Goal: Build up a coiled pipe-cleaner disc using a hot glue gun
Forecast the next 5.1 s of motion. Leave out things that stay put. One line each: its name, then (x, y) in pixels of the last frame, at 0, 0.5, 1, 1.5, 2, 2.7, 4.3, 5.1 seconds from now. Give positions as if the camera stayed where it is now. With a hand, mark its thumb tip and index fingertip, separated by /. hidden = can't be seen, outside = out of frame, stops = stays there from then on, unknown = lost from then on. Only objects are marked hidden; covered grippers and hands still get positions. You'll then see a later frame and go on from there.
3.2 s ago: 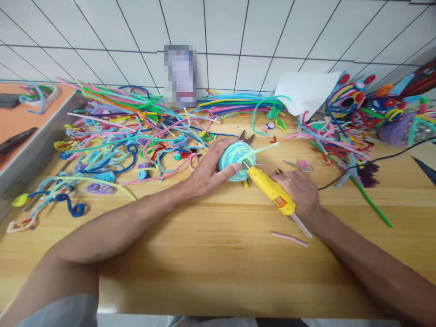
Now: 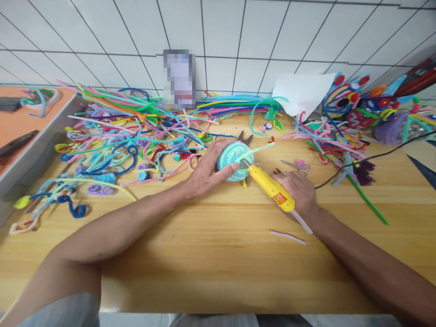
yellow hot glue gun: (271, 188) (271, 188) (269, 190) (270, 188) (269, 188) (272, 187) (332, 163) (382, 175)
right hand: (272, 187)/(264, 179) (271, 189)/(263, 180) (270, 190)/(262, 183) (268, 189)/(263, 181) (268, 190)/(262, 181) (269, 188)/(263, 180) (308, 169)/(312, 158) unknown

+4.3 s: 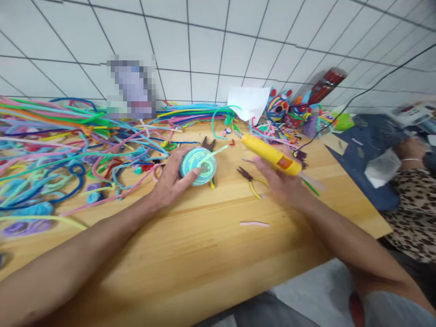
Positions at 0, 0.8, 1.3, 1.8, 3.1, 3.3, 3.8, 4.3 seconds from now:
yellow hot glue gun: (271, 155) (303, 159) (322, 162) stops

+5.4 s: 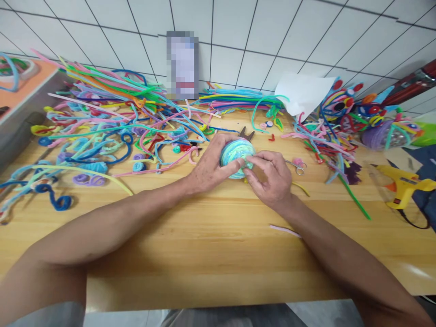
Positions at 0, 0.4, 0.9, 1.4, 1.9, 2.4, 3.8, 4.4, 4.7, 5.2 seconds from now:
right hand: (246, 169)/(245, 158) (245, 169)/(248, 162) (245, 170)/(246, 162) (244, 172)/(245, 166) (243, 171)/(246, 165) (244, 171)/(249, 161) (252, 170)/(245, 166) (247, 171)/(247, 161) (247, 173)/(246, 162) (252, 170)/(247, 167)

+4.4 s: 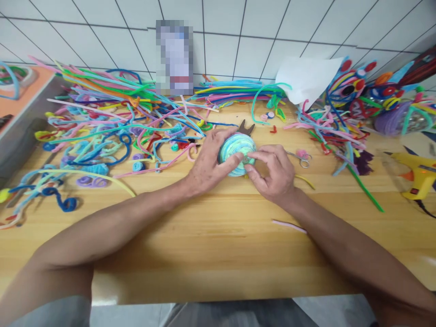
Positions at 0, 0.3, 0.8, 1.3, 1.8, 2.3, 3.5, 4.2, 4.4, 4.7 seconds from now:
right hand: (246, 167)/(245, 156) (246, 168)/(245, 157) (252, 165)/(245, 162) (252, 164)/(246, 164) (252, 164)/(246, 164) (252, 164)/(246, 165) (251, 164)/(245, 166) (252, 162)/(248, 161) (254, 160)/(252, 160) (253, 160)/(250, 163)

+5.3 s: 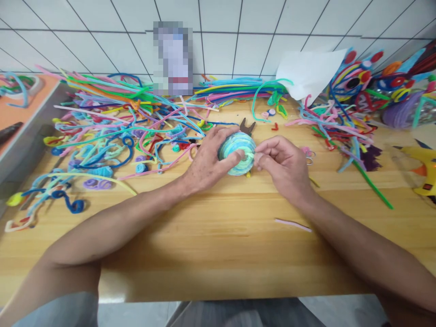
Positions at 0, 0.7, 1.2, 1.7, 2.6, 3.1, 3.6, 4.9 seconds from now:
yellow hot glue gun: (428, 162) (428, 162) (428, 162) (428, 162) (428, 162) (428, 162) (428, 162) outside
left hand: (241, 153)/(242, 132) (242, 154)/(241, 136) (241, 154)/(235, 138) (237, 158)/(240, 140) (242, 155)/(240, 137) (243, 154)/(241, 135) (243, 152)/(235, 136) (239, 156)/(239, 136)
right hand: (252, 154)/(255, 153) (259, 155)/(249, 155) (252, 156)/(249, 159) (248, 161)/(246, 165) (249, 160)/(247, 161) (262, 149)/(263, 146) (250, 157)/(250, 151) (410, 152)/(432, 168)

